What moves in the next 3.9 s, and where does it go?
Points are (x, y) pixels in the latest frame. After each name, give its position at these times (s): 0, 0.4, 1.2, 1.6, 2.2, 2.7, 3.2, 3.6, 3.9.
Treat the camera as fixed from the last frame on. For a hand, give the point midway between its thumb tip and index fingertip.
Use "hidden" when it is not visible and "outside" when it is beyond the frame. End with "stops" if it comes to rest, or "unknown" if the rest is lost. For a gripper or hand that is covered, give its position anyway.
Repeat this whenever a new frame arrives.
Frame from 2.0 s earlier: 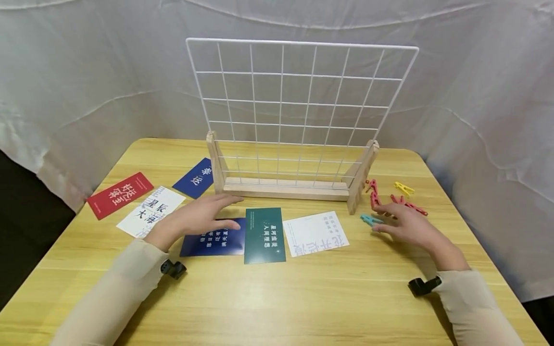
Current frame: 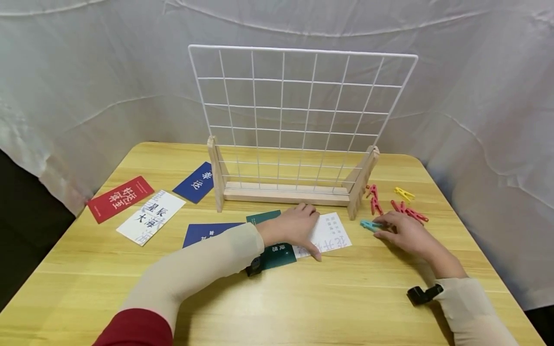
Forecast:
white postcard with lavender characters: (320, 235) (321, 236) (324, 237) (321, 228) (314, 203) (299, 179) (289, 161) (271, 141) (262, 130)
light blue clothespin: (371, 226) (372, 226) (371, 226) (370, 224) (371, 220) (371, 209) (372, 192) (356, 168) (343, 149)
left hand: (322, 235) (322, 237) (323, 220) (319, 209) (303, 188) (284, 169) (270, 157) (252, 141) (241, 133)
right hand: (375, 228) (375, 227) (375, 227) (375, 226) (377, 218) (379, 209) (380, 191) (366, 166) (351, 146)

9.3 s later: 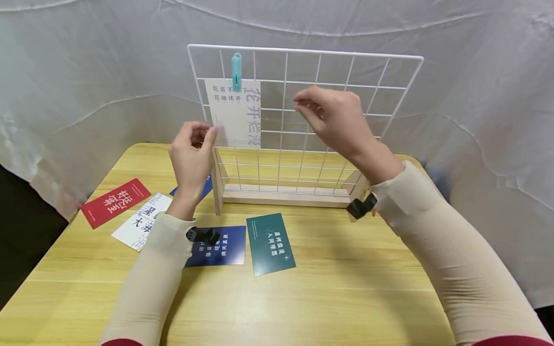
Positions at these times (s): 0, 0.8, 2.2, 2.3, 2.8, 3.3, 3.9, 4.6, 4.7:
left hand: (214, 127) (239, 161) (268, 214) (269, 215) (272, 221) (273, 225) (274, 227) (270, 230) (270, 230)
right hand: (297, 104) (363, 143) (387, 186) (386, 188) (381, 196) (378, 200) (376, 203) stops

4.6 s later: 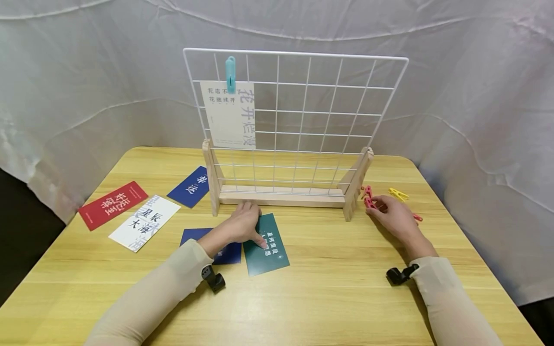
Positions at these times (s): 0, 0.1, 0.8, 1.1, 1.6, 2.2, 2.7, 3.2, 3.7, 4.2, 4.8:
dark green postcard: (265, 244) (265, 244) (264, 244) (265, 244) (264, 243) (269, 248) (268, 249) (267, 250) (268, 249) (269, 247) (276, 238)
left hand: (266, 229) (266, 229) (265, 228) (265, 228) (265, 228) (270, 222) (272, 231) (271, 235) (269, 235) (269, 230) (266, 216)

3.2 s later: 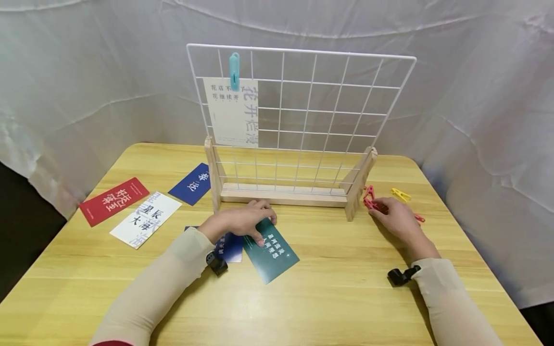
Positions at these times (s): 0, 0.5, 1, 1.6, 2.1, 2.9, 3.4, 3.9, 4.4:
dark green postcard: (268, 249) (270, 248) (271, 246) (278, 237) (283, 218) (283, 197) (284, 183) (288, 165) (290, 148)
red clothespin: (372, 204) (372, 204) (374, 204) (380, 206) (384, 202) (381, 194) (381, 190) (380, 176) (372, 159)
left hand: (272, 234) (270, 234) (271, 229) (268, 215) (270, 204) (267, 185) (266, 173) (268, 155) (269, 136)
right hand: (373, 205) (374, 205) (375, 205) (379, 206) (385, 202) (385, 195) (386, 187) (387, 173) (378, 159)

